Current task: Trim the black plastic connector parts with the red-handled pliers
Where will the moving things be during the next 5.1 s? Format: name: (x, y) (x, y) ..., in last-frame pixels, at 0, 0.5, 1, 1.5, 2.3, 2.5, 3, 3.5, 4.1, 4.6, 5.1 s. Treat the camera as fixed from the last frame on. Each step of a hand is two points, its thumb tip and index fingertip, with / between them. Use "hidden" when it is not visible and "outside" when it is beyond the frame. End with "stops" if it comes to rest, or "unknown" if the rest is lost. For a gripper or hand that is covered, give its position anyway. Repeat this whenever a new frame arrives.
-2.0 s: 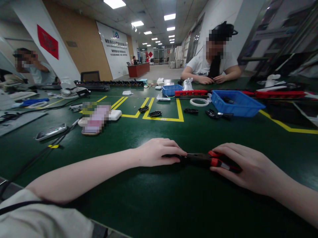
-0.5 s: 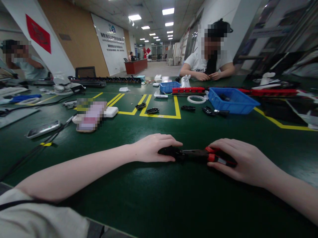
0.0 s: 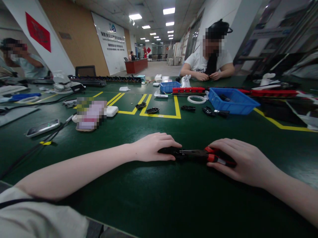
right hand: (210, 163)/(208, 150) (210, 163)/(209, 150) (211, 162)/(209, 148) (214, 158)/(214, 144) (211, 163)/(209, 149) stops

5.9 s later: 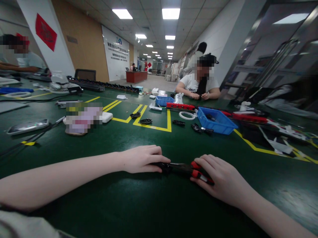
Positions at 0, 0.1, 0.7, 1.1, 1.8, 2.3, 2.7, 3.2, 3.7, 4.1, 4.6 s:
left hand: (160, 172)/(169, 161) (160, 171)/(170, 162) (159, 168)/(171, 164) stops

